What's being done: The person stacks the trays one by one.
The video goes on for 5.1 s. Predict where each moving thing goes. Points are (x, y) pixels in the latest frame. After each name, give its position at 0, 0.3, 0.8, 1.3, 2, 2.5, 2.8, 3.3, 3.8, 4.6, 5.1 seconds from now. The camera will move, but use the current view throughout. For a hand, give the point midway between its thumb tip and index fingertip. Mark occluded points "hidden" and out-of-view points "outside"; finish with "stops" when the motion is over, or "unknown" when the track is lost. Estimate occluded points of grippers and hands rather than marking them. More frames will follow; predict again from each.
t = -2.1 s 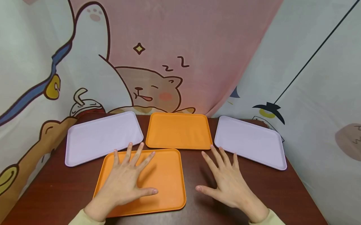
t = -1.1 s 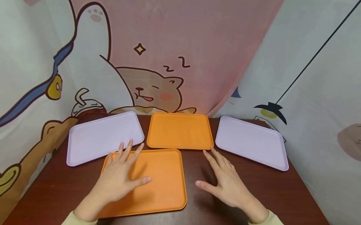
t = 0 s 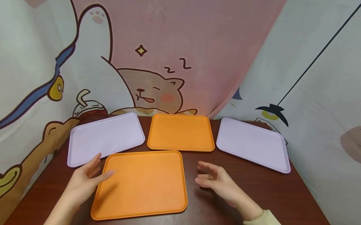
orange plastic tray: (142, 184) (142, 184) (142, 184) (141, 184) (140, 184) (141, 185) (140, 184) (140, 185) (146, 181) (156, 180) (164, 179)
left hand: (110, 162) (106, 167) (106, 172) (108, 176) (105, 177) (105, 177) (104, 176) (104, 176) (107, 172) (117, 169) (123, 168)
right hand: (202, 170) (197, 176) (191, 179) (188, 178) (186, 179) (187, 179) (186, 179) (187, 179) (194, 173) (206, 174) (214, 174)

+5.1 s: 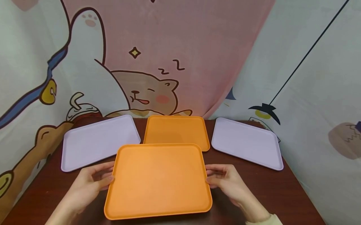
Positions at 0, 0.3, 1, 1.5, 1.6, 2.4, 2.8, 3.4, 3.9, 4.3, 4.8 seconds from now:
orange plastic tray: (159, 179) (164, 180) (172, 183) stops
left hand: (119, 170) (124, 171) (134, 174) (138, 176) (138, 176) (140, 177) (140, 176) (140, 175) (140, 175) (139, 174) (140, 154)
right hand: (209, 173) (214, 174) (220, 178) (222, 179) (222, 180) (221, 182) (220, 181) (219, 181) (219, 181) (220, 181) (223, 164)

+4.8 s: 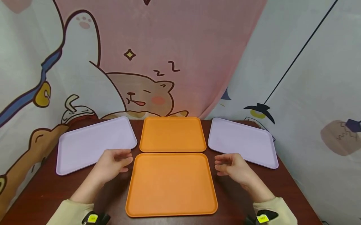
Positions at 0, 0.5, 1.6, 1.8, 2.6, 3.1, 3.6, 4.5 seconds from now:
left hand: (136, 156) (138, 141) (145, 131) (145, 132) (146, 134) (145, 133) stops
right hand: (219, 163) (214, 142) (206, 129) (206, 132) (208, 135) (206, 136) (207, 134) (210, 132)

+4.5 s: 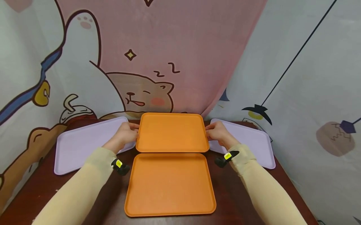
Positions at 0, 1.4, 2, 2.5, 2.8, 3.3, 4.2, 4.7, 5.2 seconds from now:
orange plastic tray: (172, 132) (175, 139) (175, 146) (174, 150) (174, 153) (173, 156) (173, 164) (172, 170) (173, 175)
left hand: (143, 132) (141, 139) (140, 146) (138, 150) (137, 153) (136, 155) (135, 163) (134, 170) (134, 174)
right hand: (209, 132) (215, 139) (216, 146) (216, 150) (218, 152) (217, 155) (218, 162) (217, 169) (217, 173)

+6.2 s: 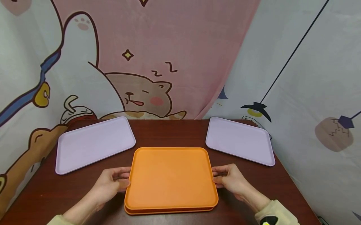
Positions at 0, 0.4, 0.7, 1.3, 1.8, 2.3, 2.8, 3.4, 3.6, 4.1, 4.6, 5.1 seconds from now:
left hand: (134, 177) (134, 178) (134, 179) (133, 180) (133, 181) (119, 168) (80, 161) (51, 166) (49, 167) (54, 168) (57, 168) (59, 167)
right hand: (216, 175) (215, 177) (214, 177) (214, 178) (213, 179) (214, 164) (200, 145) (171, 135) (164, 134) (151, 135) (146, 137) (141, 140)

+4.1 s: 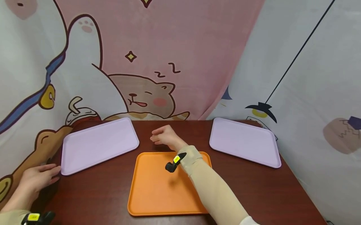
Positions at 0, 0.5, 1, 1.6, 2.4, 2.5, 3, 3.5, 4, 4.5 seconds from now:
lavender plastic tray: (100, 146) (100, 146) (100, 146) (100, 145) (99, 144) (99, 143) (101, 140) (104, 138) (113, 139) (120, 140)
right hand: (155, 136) (149, 138) (145, 141) (142, 142) (142, 142) (143, 142) (146, 139) (150, 136) (154, 130) (161, 132)

